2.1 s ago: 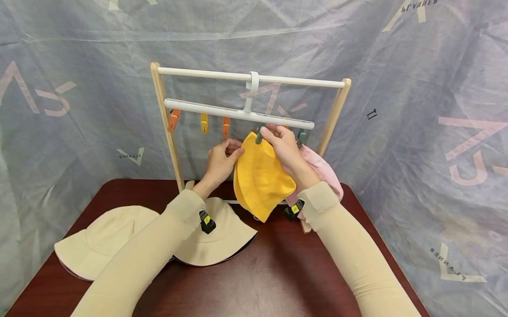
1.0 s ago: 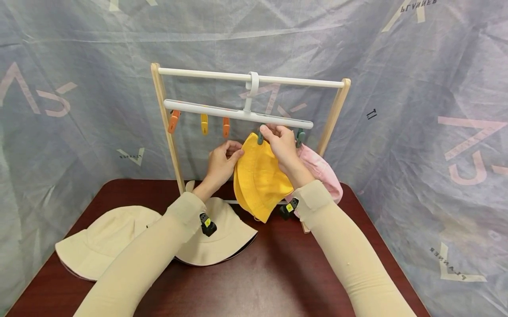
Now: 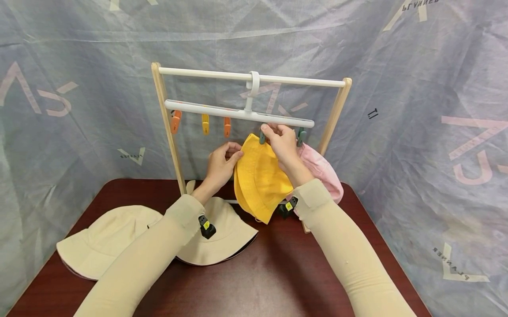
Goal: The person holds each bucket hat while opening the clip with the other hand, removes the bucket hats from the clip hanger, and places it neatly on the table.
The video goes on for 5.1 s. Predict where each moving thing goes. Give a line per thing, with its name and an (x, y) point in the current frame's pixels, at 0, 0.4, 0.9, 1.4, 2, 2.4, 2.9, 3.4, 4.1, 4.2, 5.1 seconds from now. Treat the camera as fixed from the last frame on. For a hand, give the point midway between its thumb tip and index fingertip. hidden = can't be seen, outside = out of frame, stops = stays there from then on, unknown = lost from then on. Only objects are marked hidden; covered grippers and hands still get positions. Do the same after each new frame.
left hand: (244, 150) (242, 151) (242, 152) (240, 155) (235, 159) (234, 160) (233, 161) (232, 163) (230, 163) stops
right hand: (264, 124) (266, 123) (266, 124) (266, 124) (265, 125) (265, 125) (265, 125) (265, 125) (265, 127) (265, 127) (270, 137)

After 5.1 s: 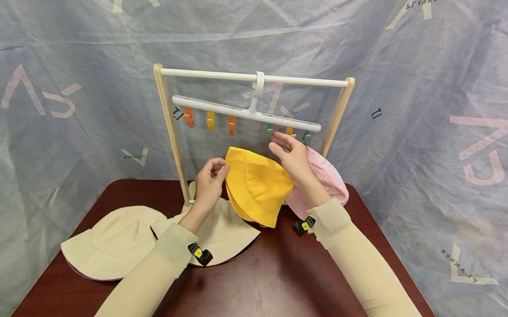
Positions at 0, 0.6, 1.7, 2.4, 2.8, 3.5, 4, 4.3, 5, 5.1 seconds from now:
yellow bucket hat: (257, 186) (256, 185) (256, 185) (256, 186) (257, 188) (263, 197) (266, 203) (268, 207) (272, 217) (272, 218)
left hand: (228, 165) (226, 165) (224, 166) (223, 168) (223, 170) (223, 187) (226, 200) (226, 208) (232, 223) (232, 225)
right hand: (272, 138) (286, 160) (287, 198) (281, 208) (286, 209) (299, 209) (306, 210) (307, 211) stops

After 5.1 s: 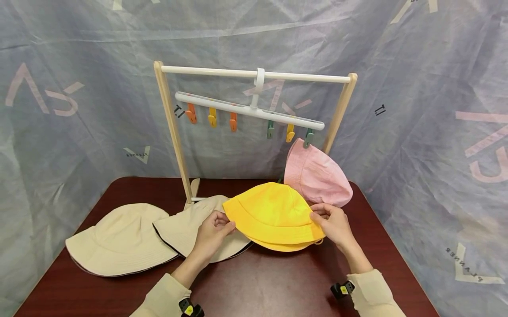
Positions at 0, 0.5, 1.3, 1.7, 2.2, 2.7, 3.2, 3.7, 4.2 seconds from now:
yellow bucket hat: (274, 216) (275, 220) (275, 225) (274, 226) stops
left hand: (234, 222) (235, 229) (234, 233) (232, 231) (228, 226) (230, 226) (229, 227) (229, 228) (232, 216)
right hand: (312, 211) (312, 214) (311, 217) (309, 217) (308, 216) (306, 219) (304, 219) (305, 222) (312, 209)

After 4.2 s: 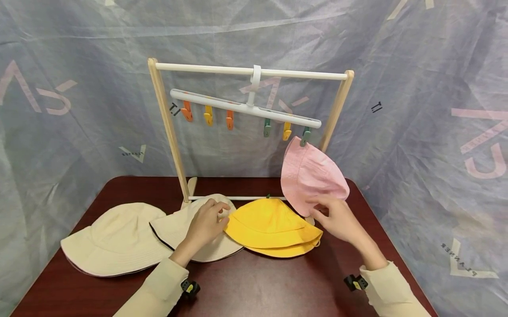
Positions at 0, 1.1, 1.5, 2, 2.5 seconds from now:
left hand: (229, 215) (260, 168) (268, 160) (278, 155) (288, 148)
right hand: (309, 206) (325, 146) (319, 140) (313, 136) (310, 135)

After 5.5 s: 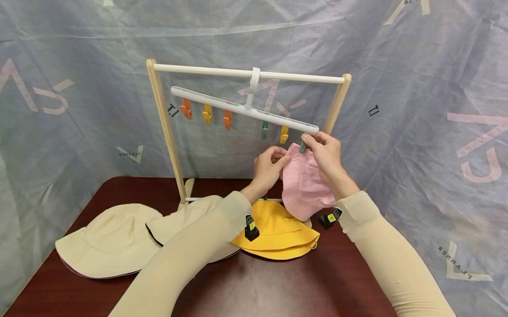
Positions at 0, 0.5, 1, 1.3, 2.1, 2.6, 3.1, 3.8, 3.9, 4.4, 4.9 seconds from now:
left hand: (289, 155) (289, 157) (285, 158) (282, 160) (279, 165) (280, 167) (277, 167) stops
right hand: (304, 135) (304, 135) (304, 135) (304, 135) (304, 135) (304, 135) (305, 135) (307, 134) (308, 134) (314, 136) (326, 148)

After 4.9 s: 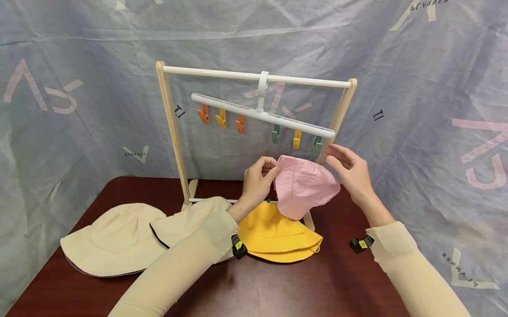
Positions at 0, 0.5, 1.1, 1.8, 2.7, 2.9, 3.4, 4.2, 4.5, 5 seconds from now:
pink bucket hat: (306, 186) (306, 184) (308, 183) (307, 183) (305, 185) (305, 185) (308, 189) (317, 196) (322, 201) (327, 207)
left hand: (280, 166) (279, 165) (278, 164) (277, 164) (274, 164) (273, 165) (272, 172) (278, 190) (280, 198) (284, 211)
right hand: (330, 151) (349, 174) (338, 196) (321, 204) (317, 208) (320, 208) (332, 208) (350, 208) (356, 210) (363, 212)

